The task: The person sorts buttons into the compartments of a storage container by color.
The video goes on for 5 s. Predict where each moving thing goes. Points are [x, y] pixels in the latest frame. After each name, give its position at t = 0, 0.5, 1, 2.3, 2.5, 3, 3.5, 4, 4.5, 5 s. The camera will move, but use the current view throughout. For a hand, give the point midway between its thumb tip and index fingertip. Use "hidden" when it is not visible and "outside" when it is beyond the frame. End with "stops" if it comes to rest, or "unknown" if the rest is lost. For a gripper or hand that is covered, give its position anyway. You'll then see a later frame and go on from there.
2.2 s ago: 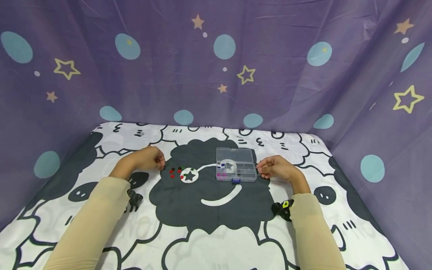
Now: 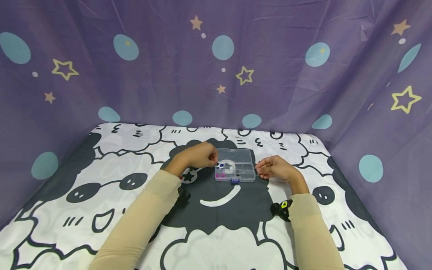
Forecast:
black button: [217, 164] [230, 166] [238, 170] hidden hidden hidden hidden hidden hidden hidden
left hand: [210, 164] [223, 167] [232, 170] [233, 168] [232, 168] [233, 167] [237, 167] [236, 168] stops

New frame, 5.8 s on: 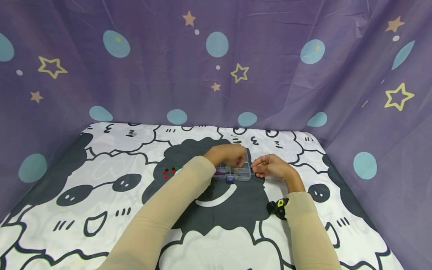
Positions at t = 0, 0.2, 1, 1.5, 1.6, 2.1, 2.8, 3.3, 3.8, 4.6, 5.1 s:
left hand: [232, 168] [233, 167] [231, 164] [232, 168] [232, 169] [231, 170] [207, 162] [186, 160] [170, 163] [160, 170] [160, 171]

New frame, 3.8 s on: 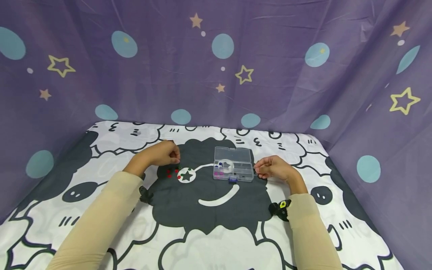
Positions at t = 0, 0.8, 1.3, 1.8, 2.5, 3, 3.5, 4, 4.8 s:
black button: [169, 169] [169, 169] [170, 169] [170, 167] [179, 157] [192, 155] [205, 155] [223, 158] [240, 169]
left hand: [173, 162] [164, 168] [164, 170] [163, 166] [174, 156] [187, 154] [200, 154] [216, 157] [233, 167]

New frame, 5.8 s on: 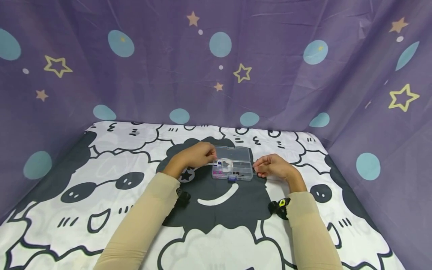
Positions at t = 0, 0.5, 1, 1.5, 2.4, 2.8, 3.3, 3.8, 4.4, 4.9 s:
black button: [175, 168] [175, 168] [175, 168] [175, 168] [176, 168] [176, 168] [173, 164] [175, 159] [188, 155] [205, 154]
left hand: [210, 159] [193, 157] [175, 160] [170, 166] [170, 168] [170, 169] [167, 164] [169, 159] [182, 156] [199, 156]

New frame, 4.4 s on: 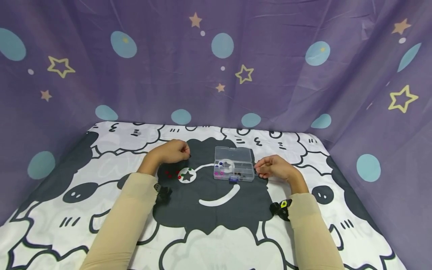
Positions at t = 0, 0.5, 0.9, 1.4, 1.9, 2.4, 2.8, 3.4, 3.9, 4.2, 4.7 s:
black button: [190, 156] [207, 155] [217, 158] [229, 161] [235, 166] [236, 174] stops
left hand: [183, 156] [200, 156] [209, 158] [222, 160] [228, 166] [229, 166] [221, 163] [199, 162] [186, 168] [184, 170] [182, 171]

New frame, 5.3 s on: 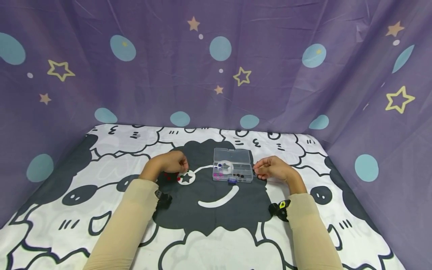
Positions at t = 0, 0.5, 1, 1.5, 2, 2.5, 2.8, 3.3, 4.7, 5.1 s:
green button: [186, 170] [192, 166] [201, 164] [213, 162] [223, 163] [227, 165] stops
left hand: [180, 171] [188, 165] [197, 163] [208, 160] [218, 163] [221, 163] [219, 162] [203, 163] [175, 167] [175, 169]

